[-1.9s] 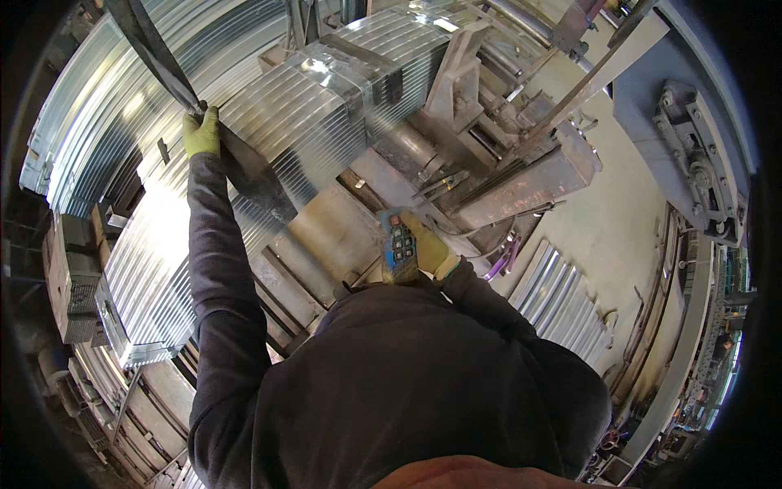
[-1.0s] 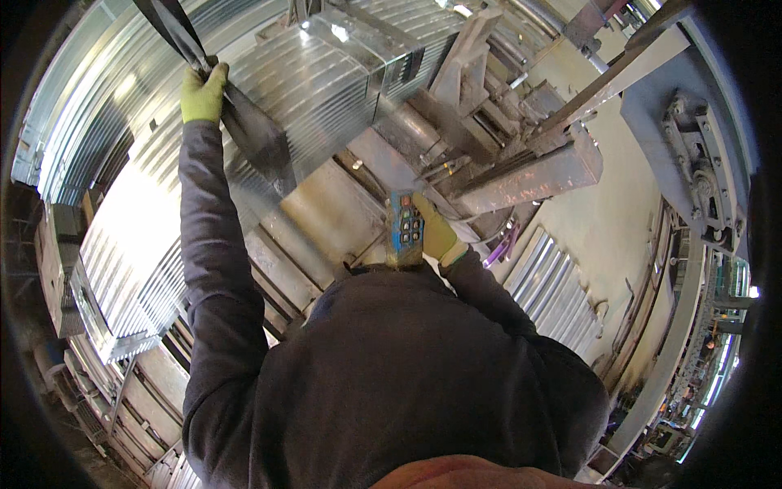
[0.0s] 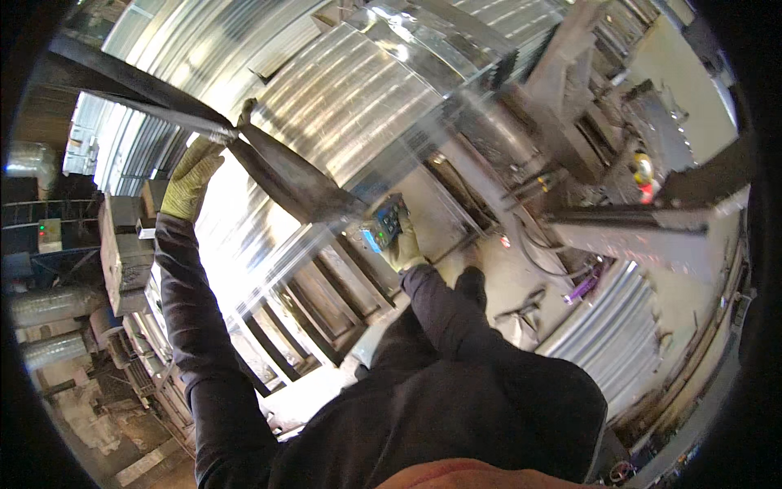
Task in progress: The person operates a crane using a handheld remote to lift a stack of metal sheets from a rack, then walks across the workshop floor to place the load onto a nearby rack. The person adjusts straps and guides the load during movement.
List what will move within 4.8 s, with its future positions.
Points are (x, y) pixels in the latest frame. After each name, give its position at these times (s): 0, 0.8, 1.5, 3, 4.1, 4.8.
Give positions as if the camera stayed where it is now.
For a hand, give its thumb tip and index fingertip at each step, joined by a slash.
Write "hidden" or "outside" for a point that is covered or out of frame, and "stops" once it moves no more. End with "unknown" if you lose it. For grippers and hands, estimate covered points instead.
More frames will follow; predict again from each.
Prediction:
blue crane remote control: (380, 227) (382, 224) (418, 198) (454, 250) (500, 335) (528, 326)
dark lifting sling strap: (242, 142) (254, 144) (273, 135) (307, 142) stops
left hand: (215, 157)/(213, 131) (258, 109)/(260, 103) (259, 107)/(260, 93) (448, 271)/(448, 239) (501, 330)/(497, 325) (533, 322)/(523, 313)
right hand: (402, 208)/(388, 204) (408, 204)/(392, 196) (445, 183)/(425, 177) (476, 248)/(467, 227) (605, 229)/(608, 218) (608, 234)/(609, 223)

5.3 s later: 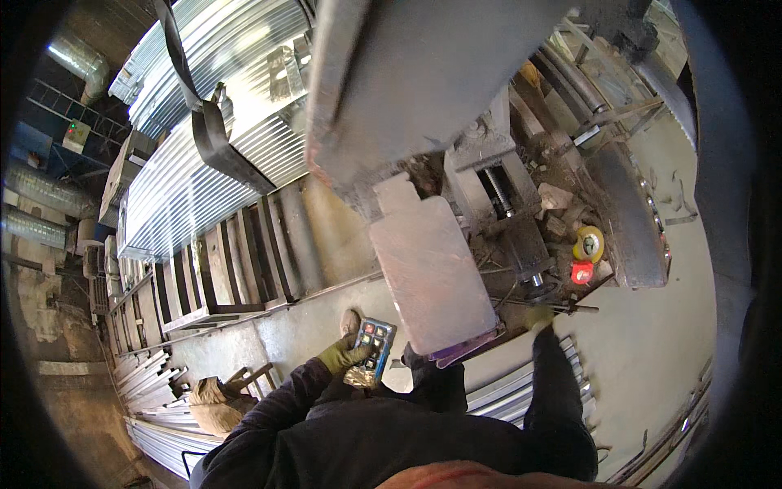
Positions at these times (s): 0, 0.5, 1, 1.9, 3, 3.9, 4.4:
blue crane remote control: (370, 351) (365, 364) (368, 362) (315, 333) (296, 382) (282, 333) (262, 318)
dark lifting sling strap: (207, 122) (207, 122) (207, 122) (207, 122) (207, 122) (236, 101) (244, 94)
steel vise crank handle: (544, 306) (538, 303) (547, 304) (520, 311) (520, 311) hidden hidden
left hand: (370, 350)/(376, 340) (368, 357)/(374, 351) (364, 357)/(373, 350) (325, 325)/(333, 304) (282, 354)/(295, 333) (238, 87)/(244, 89) (246, 80)/(249, 81)
right hand: (531, 306)/(536, 303) (544, 301)/(550, 297) (541, 307)/(544, 306) (298, 314)/(308, 296) (304, 366)/(297, 355) (294, 323)/(294, 310) (277, 302)/(272, 295)

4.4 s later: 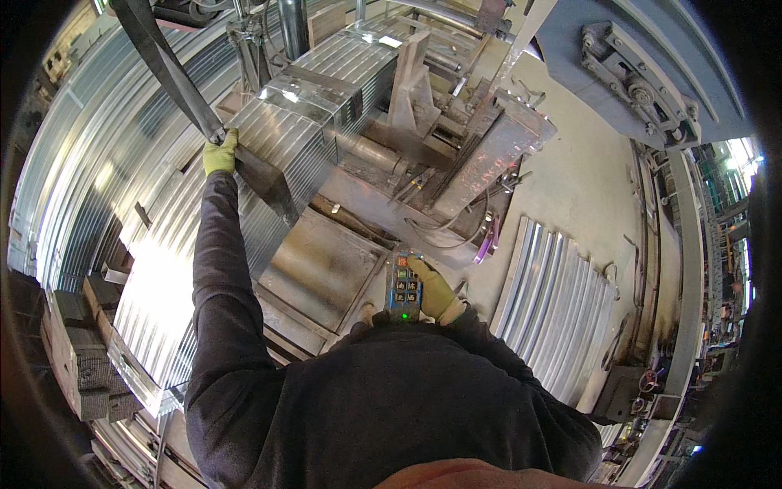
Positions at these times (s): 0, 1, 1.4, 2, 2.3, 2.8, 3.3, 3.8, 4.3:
blue crane remote control: (404, 289) (418, 292) (406, 293) (398, 319) (410, 373) (378, 407) (362, 423) (377, 437) (381, 447)
bundle of galvanized metal tubes: (250, 177) (251, 179) (244, 185) (225, 199) (232, 194) (236, 206) (234, 201) (237, 211) (217, 228)
dark lifting sling strap: (230, 147) (218, 139) (222, 142) (264, 177) (254, 149) (271, 164) (261, 139) (262, 146) (249, 179)
left hand: (234, 129)/(229, 133) (217, 116)/(214, 120) (206, 146)/(199, 134) (135, 278)/(129, 270) (128, 258)/(123, 251) (144, 266)/(134, 252) (164, 272)/(146, 251) (168, 285)/(145, 257) (151, 307)/(134, 285)
right hand: (412, 260)/(400, 264) (430, 266)/(414, 267) (417, 266)/(402, 268) (404, 287)/(392, 293) (409, 348)/(397, 348) (379, 402)/(368, 392) (361, 429)/(354, 408) (378, 444)/(372, 424) (383, 452)/(376, 435)

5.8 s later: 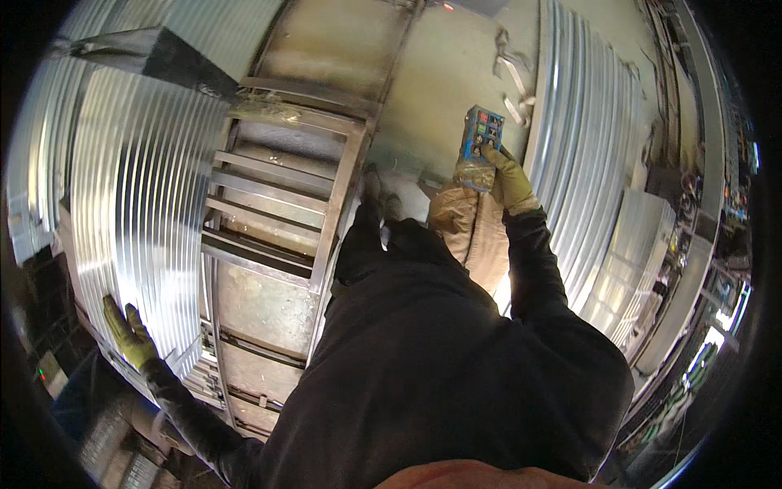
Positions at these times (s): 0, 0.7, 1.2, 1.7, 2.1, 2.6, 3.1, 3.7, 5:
blue crane remote control: (479, 147) (444, 166) (460, 184) (461, 185) (402, 205) (399, 215) (411, 232) (332, 282) (200, 444)
bundle of galvanized metal tubes: (153, 98) (176, 74) (163, 74) (168, 62) (166, 52) (159, 55) (155, 82) (125, 114) hidden
dark lifting sling strap: (141, 51) (142, 30) (139, 28) (139, 26) (142, 19) (136, 18) (128, 26) (94, 41) hidden
left hand: (128, 309)/(109, 297) (136, 288)/(114, 280) (120, 277)/(102, 268) (119, 264)/(101, 255) (133, 258)/(115, 246) (145, 256)/(125, 244) (141, 264)/(117, 250) (141, 278)/(114, 258) (147, 410)/(122, 386)
right hand: (487, 149)/(476, 139) (452, 168)/(442, 158) (466, 192)/(460, 164) (460, 186)/(457, 164) (398, 202)/(390, 189) (395, 206)/(389, 195) (410, 228)/(405, 212) (327, 278)/(320, 263) (191, 462)/(185, 415)

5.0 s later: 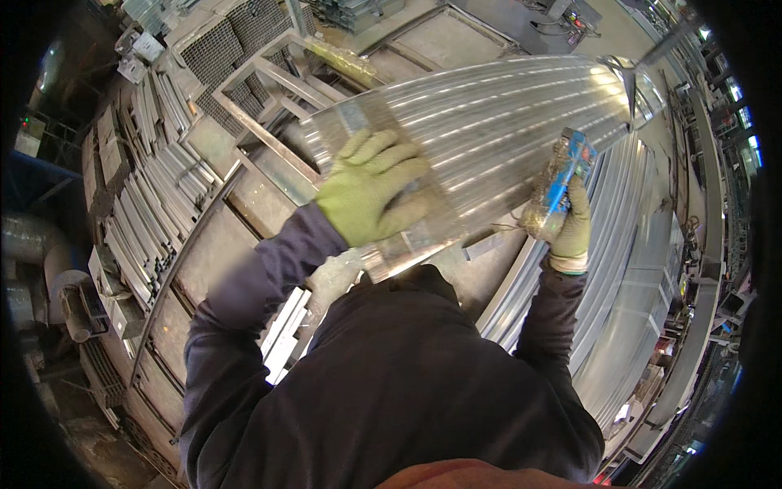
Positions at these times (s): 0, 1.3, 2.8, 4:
blue crane remote control: (560, 183) (587, 182) (562, 137) (549, 279)
bundle of galvanized metal tubes: (574, 104) (516, 168) (640, 242) (661, 233)
dark lifting sling strap: (633, 79) hidden (668, 259) (687, 253)
welded steel support stand: (287, 104) (299, 142) hidden hidden
left hand: (419, 206)/(420, 162) (326, 216)/(314, 209) (530, 107)/(538, 100) (627, 197)/(623, 195)
right hand: (573, 178)/(552, 167) (600, 177)/(587, 170) (573, 131)/(561, 123) (563, 291)/(556, 280)

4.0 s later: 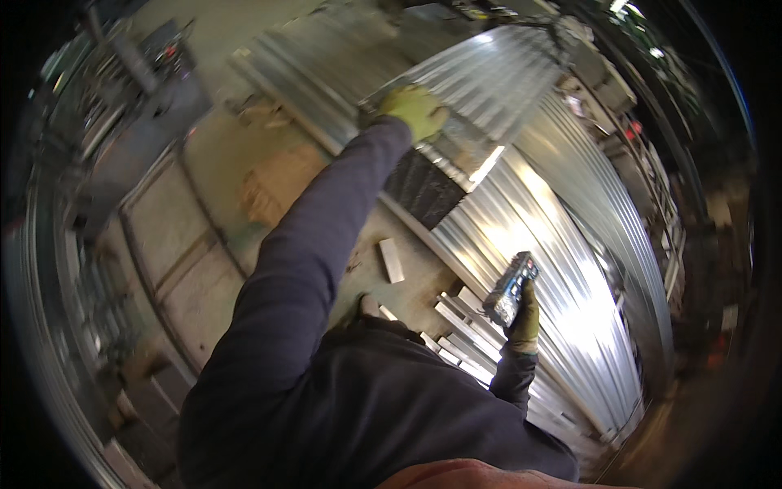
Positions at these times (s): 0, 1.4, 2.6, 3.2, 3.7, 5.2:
blue crane remote control: (511, 289) (447, 310) (389, 150) (404, 108) (425, 59) outside
bundle of galvanized metal tubes: (513, 76) (484, 50) outside outside outside outside
dark lifting sling strap: (562, 51) (543, 16) outside outside outside outside
left hand: (442, 113)/(432, 111) (391, 114)/(397, 91) (218, 56)/(226, 35) (210, 42)/(216, 24) (273, 23)/(274, 10) outside
right hand: (532, 280)/(512, 273) (471, 305)/(453, 294) (408, 129)/(391, 127) (423, 87)/(410, 91) (445, 42)/(427, 51) outside

